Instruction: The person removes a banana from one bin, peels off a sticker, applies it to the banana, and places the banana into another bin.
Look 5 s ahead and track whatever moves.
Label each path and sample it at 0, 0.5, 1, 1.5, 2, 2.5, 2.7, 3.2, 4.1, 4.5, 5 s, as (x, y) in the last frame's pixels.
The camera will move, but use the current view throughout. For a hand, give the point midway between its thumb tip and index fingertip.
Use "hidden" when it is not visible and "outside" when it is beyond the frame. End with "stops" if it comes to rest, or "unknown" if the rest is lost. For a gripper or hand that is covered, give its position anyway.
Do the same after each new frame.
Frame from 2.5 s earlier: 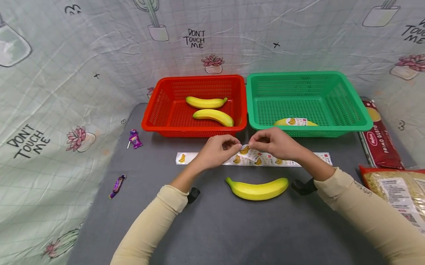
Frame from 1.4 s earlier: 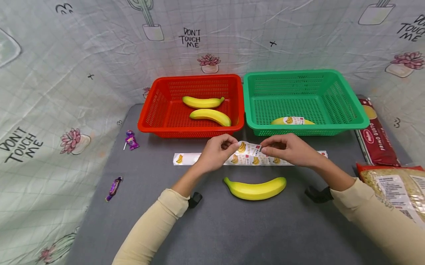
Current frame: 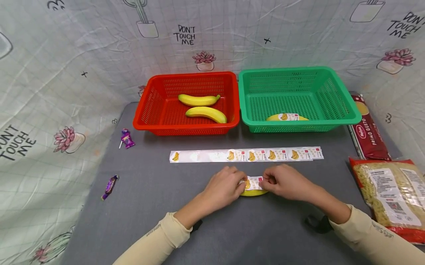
yellow banana: (253, 190) (253, 190) (253, 190) (253, 189) (254, 188) (254, 187) (253, 187) (254, 188) (293, 99) (292, 90) (292, 103)
white sticker with banana picture: (254, 183) (254, 184) (255, 186) (255, 186) (255, 185) (255, 184) (255, 184) (256, 187) (292, 96) (295, 87) (294, 102)
left hand: (244, 183) (248, 186) (248, 187) (248, 187) (248, 186) (247, 185) (246, 184) (247, 186) (278, 100) (285, 89) (286, 102)
right hand: (264, 187) (263, 186) (255, 188) (261, 188) (271, 168) (362, 106) (359, 117) stops

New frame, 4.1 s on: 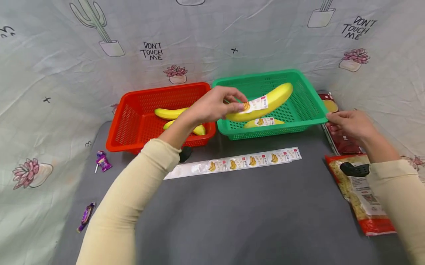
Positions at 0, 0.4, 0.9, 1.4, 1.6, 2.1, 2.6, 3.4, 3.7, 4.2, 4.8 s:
yellow banana: (258, 107) (261, 96) (263, 108) (263, 113) (263, 113) (258, 114) stops
white sticker with banana picture: (256, 105) (263, 93) (265, 106) (264, 112) (264, 112) (259, 111) stops
left hand: (245, 108) (256, 94) (259, 106) (257, 110) (258, 110) (243, 78) (112, 119) (106, 139) stops
right hand: (326, 117) (327, 118) (326, 118) (324, 118) (325, 118) (325, 117) (326, 116) (326, 117) (329, 111) (259, 78) (167, 101)

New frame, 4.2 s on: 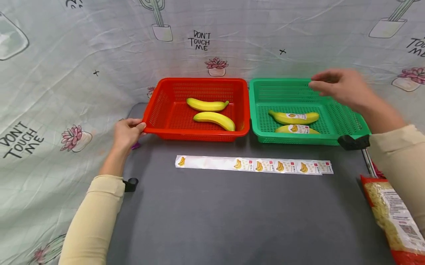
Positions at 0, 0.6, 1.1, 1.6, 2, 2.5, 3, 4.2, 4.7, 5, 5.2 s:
yellow banana: (216, 118) (216, 118) (216, 118) (215, 120) (214, 120) (213, 104) (241, 99) (269, 193) stops
left hand: (142, 122) (141, 122) (140, 122) (141, 122) (140, 122) (140, 122) (141, 123) (141, 122) (157, 126) (218, 155) (225, 158)
right hand: (310, 83) (207, 93) (208, 110) (208, 115) (206, 114) (205, 96) (232, 94) (256, 188) stops

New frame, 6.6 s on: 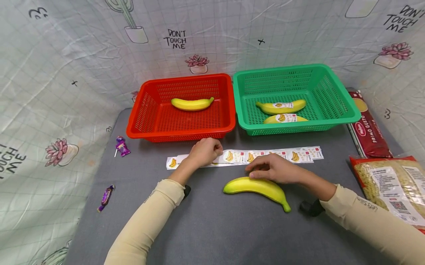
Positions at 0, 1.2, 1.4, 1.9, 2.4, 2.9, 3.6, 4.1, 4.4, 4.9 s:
white sticker with banana picture: (235, 157) (237, 158) (237, 158) (238, 156) (241, 154) (247, 155) (251, 156) (248, 158) (248, 157) (250, 154)
left hand: (221, 153) (224, 154) (224, 154) (222, 155) (219, 154) (217, 156) (239, 150) (242, 154) (241, 154) (238, 152)
right hand: (247, 173) (235, 154) (235, 154) (236, 149) (240, 150) (248, 150) (251, 151) (248, 153) (249, 151) (260, 158)

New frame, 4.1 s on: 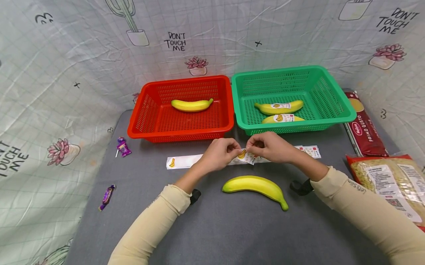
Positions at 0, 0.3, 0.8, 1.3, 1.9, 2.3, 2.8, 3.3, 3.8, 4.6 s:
white sticker with banana picture: (246, 157) (247, 156) (248, 153) (249, 157) (254, 181) stops
left hand: (240, 153) (239, 153) (237, 151) (238, 156) (247, 181) stops
right hand: (246, 152) (247, 150) (258, 157) (260, 164) (265, 187) (265, 186) (257, 183) (261, 185) (262, 185) (367, 96)

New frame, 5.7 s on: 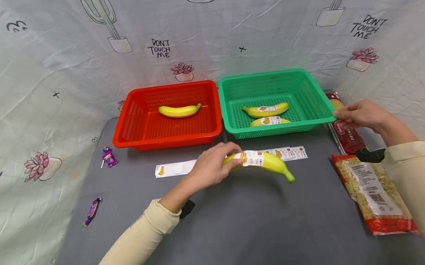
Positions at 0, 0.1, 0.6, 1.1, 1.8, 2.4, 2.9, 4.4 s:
yellow banana: (259, 160) (264, 142) (282, 85) (276, 89) (271, 99) (267, 99) stops
white sticker with banana picture: (252, 158) (257, 141) (278, 82) (276, 86) (269, 97) (265, 97) stops
left hand: (241, 159) (245, 142) (267, 83) (266, 86) (261, 97) (235, 69) (101, 127) (113, 136)
right hand: (333, 115) (334, 115) (335, 117) (338, 118) (337, 117) (336, 119) (334, 119) (216, 73)

